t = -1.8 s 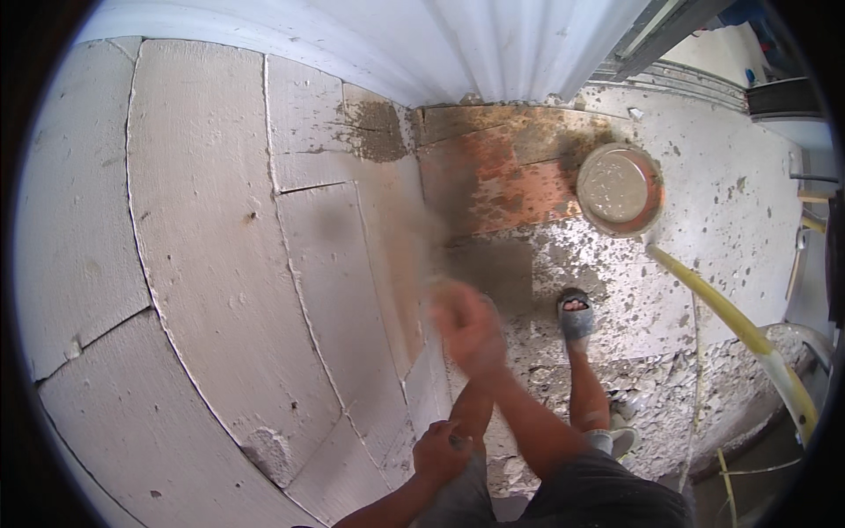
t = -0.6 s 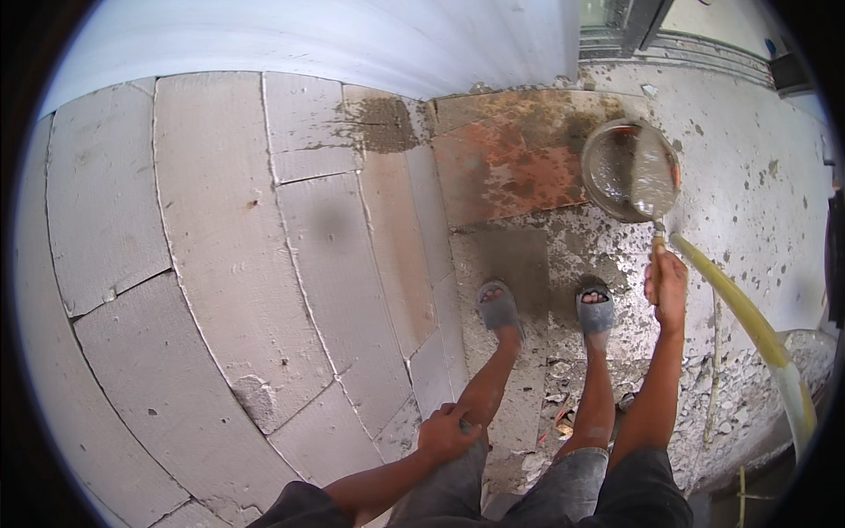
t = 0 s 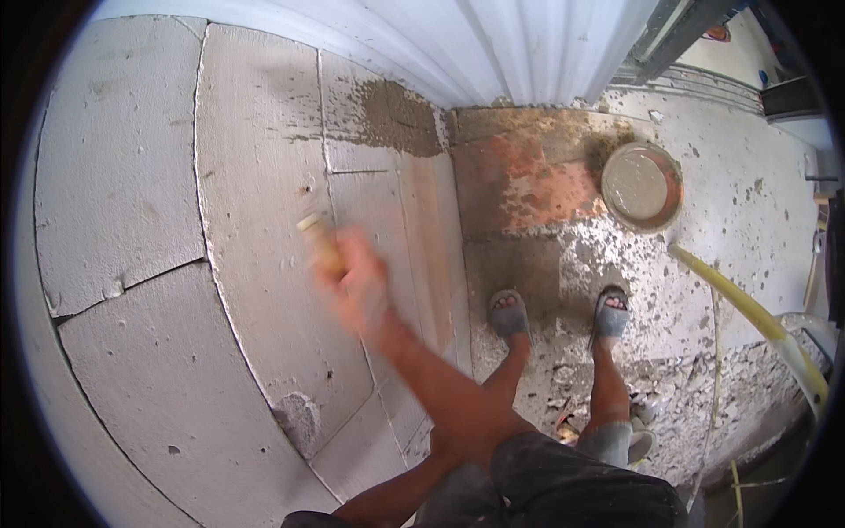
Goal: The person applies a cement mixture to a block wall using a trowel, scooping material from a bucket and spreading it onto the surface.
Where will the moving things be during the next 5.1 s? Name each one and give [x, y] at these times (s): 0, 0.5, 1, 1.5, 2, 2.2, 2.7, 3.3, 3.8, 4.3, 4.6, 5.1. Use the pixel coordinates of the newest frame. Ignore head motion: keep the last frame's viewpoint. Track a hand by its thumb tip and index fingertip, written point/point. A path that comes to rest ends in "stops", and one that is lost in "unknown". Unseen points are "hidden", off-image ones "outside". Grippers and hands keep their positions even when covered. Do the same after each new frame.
steel trowel with wooden handle: [298, 178] [654, 201] [642, 211] [696, 208] [203, 221] [420, 234] [644, 197] [655, 206] [523, 185] [644, 215] [646, 205] [651, 198]
left hand: [484, 434]/[473, 421] [511, 439]/[497, 423] [522, 440]/[507, 426] [503, 434]/[492, 422] [497, 436]/[486, 425] [506, 436]/[493, 425] [535, 449]/[519, 436] [518, 439]/[502, 424] [492, 433]/[481, 416] [511, 444]/[497, 431] [529, 444]/[513, 430] [516, 442]/[503, 426]
right hand: [330, 264]/[336, 234] [664, 246]/[672, 255] [653, 238]/[650, 259] [691, 273]/[680, 279] [284, 333]/[291, 303] [462, 340]/[461, 313] [659, 218]/[665, 226] [664, 255]/[658, 268] [510, 252]/[521, 242] [650, 273]/[654, 280] [654, 225]/[664, 232] [662, 245]/[654, 256]

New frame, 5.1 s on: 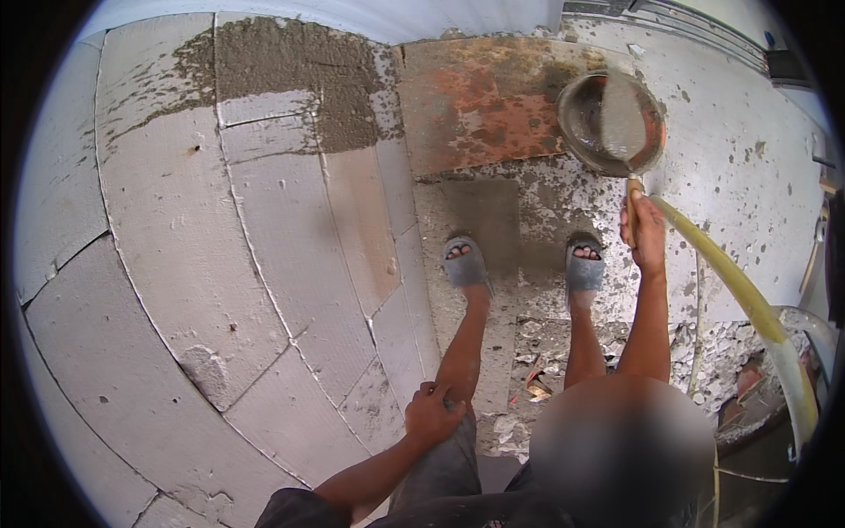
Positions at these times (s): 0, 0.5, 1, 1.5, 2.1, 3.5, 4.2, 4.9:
steel trowel with wooden handle: [625, 135] [461, 108] [598, 156] [606, 148] [635, 107] [617, 144] [215, 223] [650, 155]
left hand: [461, 406]/[448, 387] [429, 396]/[420, 375] [448, 407]/[437, 389] [467, 407]/[451, 389] [427, 393]/[416, 376] [466, 398]/[449, 383] [447, 396]/[434, 381] [579, 145]/[565, 142]
right hand: [637, 193]/[628, 205] [459, 174]/[467, 172] [600, 227]/[606, 234] [624, 177]/[620, 202] [579, 165]/[583, 168] [629, 190]/[626, 208] [278, 305]/[292, 291] [656, 220]/[660, 224]

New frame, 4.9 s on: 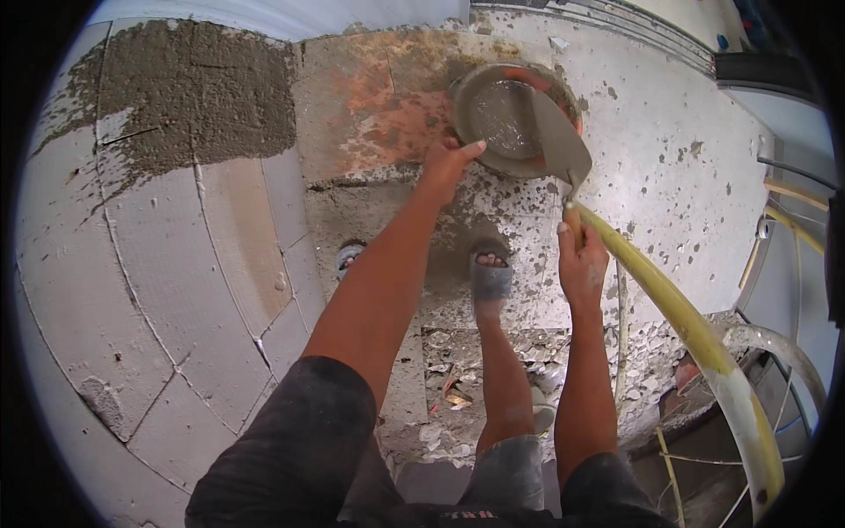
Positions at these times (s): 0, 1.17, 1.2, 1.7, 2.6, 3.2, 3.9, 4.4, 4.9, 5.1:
steel trowel with wooden handle: [565, 156] [426, 255] [426, 251] hidden outside outside hidden hidden outside outside
orange cement-coated bucket: [515, 120] [392, 225] [386, 226] [234, 329] [214, 465] [235, 502] [255, 457] [250, 477] [227, 509] [234, 484]
left hand: [483, 146]/[469, 143] [331, 303]/[317, 260] [328, 308]/[312, 265] [220, 398]/[205, 353] [240, 506]/[215, 480] [253, 520]/[220, 505] [252, 487]/[237, 461] [265, 510]/[248, 488] [247, 524]/[222, 514] [256, 512]/[224, 491]
right hand: [569, 228]/[575, 232] [484, 352]/[498, 366] [486, 361]/[499, 374] unknown

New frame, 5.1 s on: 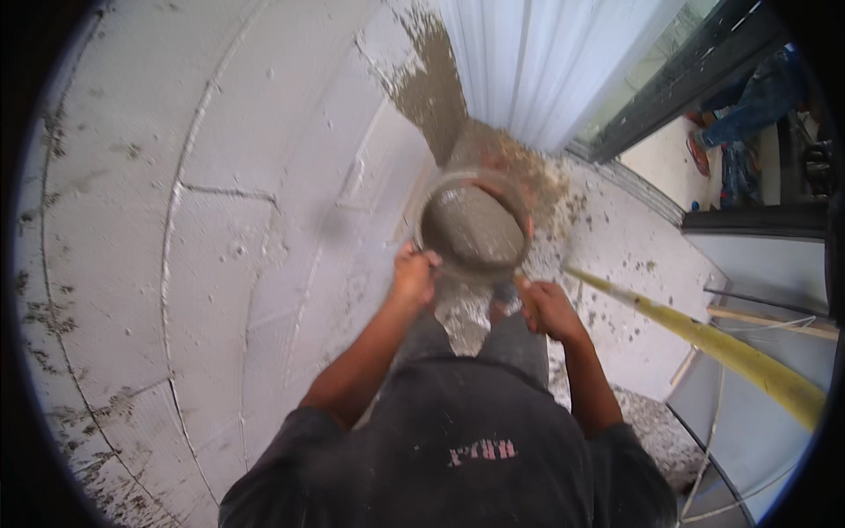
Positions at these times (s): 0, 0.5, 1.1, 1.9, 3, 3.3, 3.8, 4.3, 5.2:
steel trowel with wooden handle: [494, 243] [652, 194] [335, 35] [490, 236] [395, 177] [438, 242] [476, 256] [569, 188] [413, 277]
orange cement-coated bucket: [473, 224] [426, 242] [388, 261] [469, 220] [384, 264] [417, 241] [459, 233] [434, 229] [388, 274]
left hand: [435, 260]/[429, 243] [383, 275]/[383, 253] [353, 300]/[349, 281] [431, 257]/[423, 243] [354, 305]/[348, 288] [381, 283]/[372, 266] [417, 267]/[408, 254] [395, 269]/[386, 250] [360, 322]/[348, 307]
right hand: [527, 282]/[524, 306] [613, 238]/[607, 248] [355, 142]/[371, 143] [528, 273]/[524, 288] [422, 250]/[437, 250] [490, 264]/[502, 261] [518, 277]/[520, 293] [582, 268]/[562, 275] [448, 308]/[459, 309]

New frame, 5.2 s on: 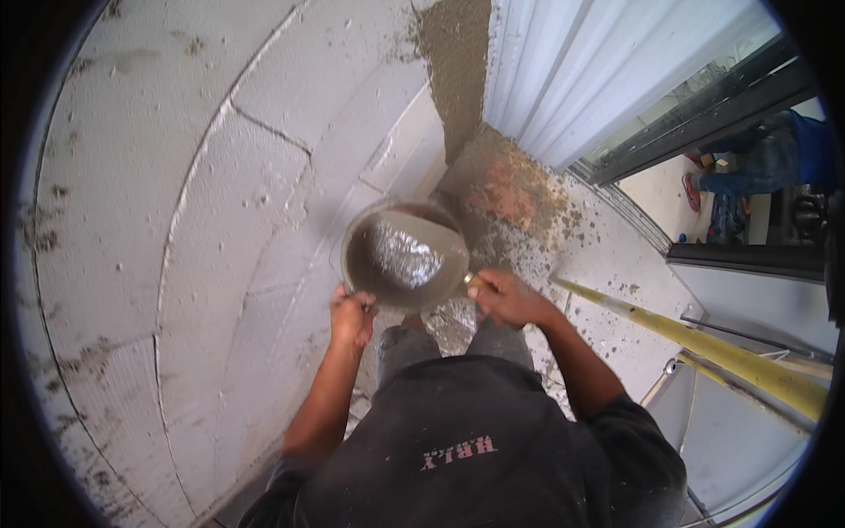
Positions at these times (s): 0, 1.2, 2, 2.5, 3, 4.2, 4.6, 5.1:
steel trowel with wooden handle: [440, 257] [611, 120] [341, 128] [424, 274] [442, 211] [393, 275] [447, 258] [451, 227]
orange cement-coated bucket: [405, 253] [387, 268] [358, 312] [396, 260] [396, 240] [371, 289] [417, 246] [411, 231]
left hand: [369, 299]/[358, 283] [357, 315]/[340, 295] [349, 365]/[336, 345] [375, 310]/[362, 307] [373, 292]/[351, 282] [354, 346]/[332, 335] [391, 290]/[377, 294] [392, 285]/[370, 275]
right hand: [472, 292]/[478, 295] [577, 189]/[558, 182] [397, 238]/[413, 222] [458, 284]/[463, 289] [498, 256]/[485, 267] [444, 299]/[445, 290] [487, 264]/[491, 273] [508, 267]/[497, 274]

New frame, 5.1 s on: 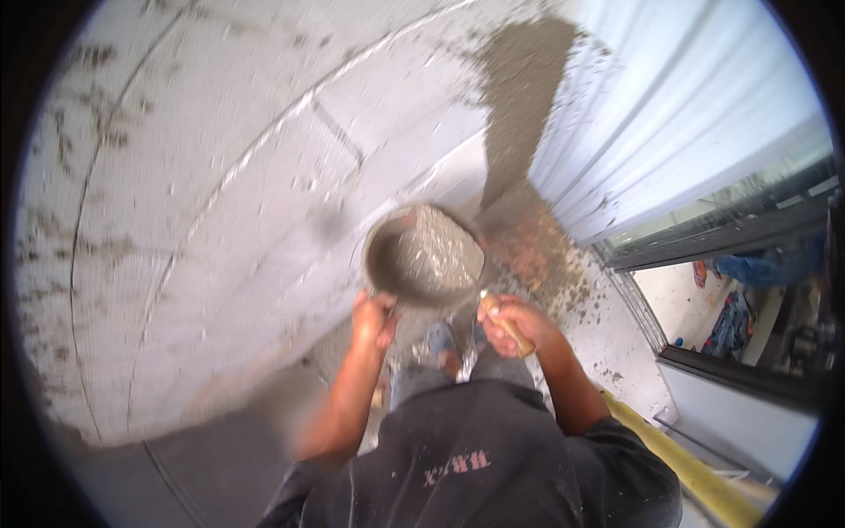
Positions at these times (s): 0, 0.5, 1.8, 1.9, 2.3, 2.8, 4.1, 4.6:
steel trowel with wooden handle: [456, 264] [704, 186] [393, 298] [384, 319] [411, 277] [383, 315] [422, 311] [403, 292]
orange cement-coated bucket: [422, 257] [355, 308] [376, 292] [376, 298] [380, 282] [377, 290] [407, 291] [394, 273]
left hand: [390, 299]/[373, 284] [321, 349]/[312, 331] [345, 319]/[333, 315] [342, 318]/[330, 315] [349, 305]/[336, 303] [346, 316]/[334, 312] [375, 304]/[357, 303] [362, 299]/[348, 296]
right hand: [494, 314]/[483, 318] [617, 182]/[627, 177] [433, 330]/[435, 331] [426, 344]/[427, 345] [439, 278]/[443, 265] [425, 343]/[422, 347] [460, 332]/[464, 336] [432, 340]/[428, 341]

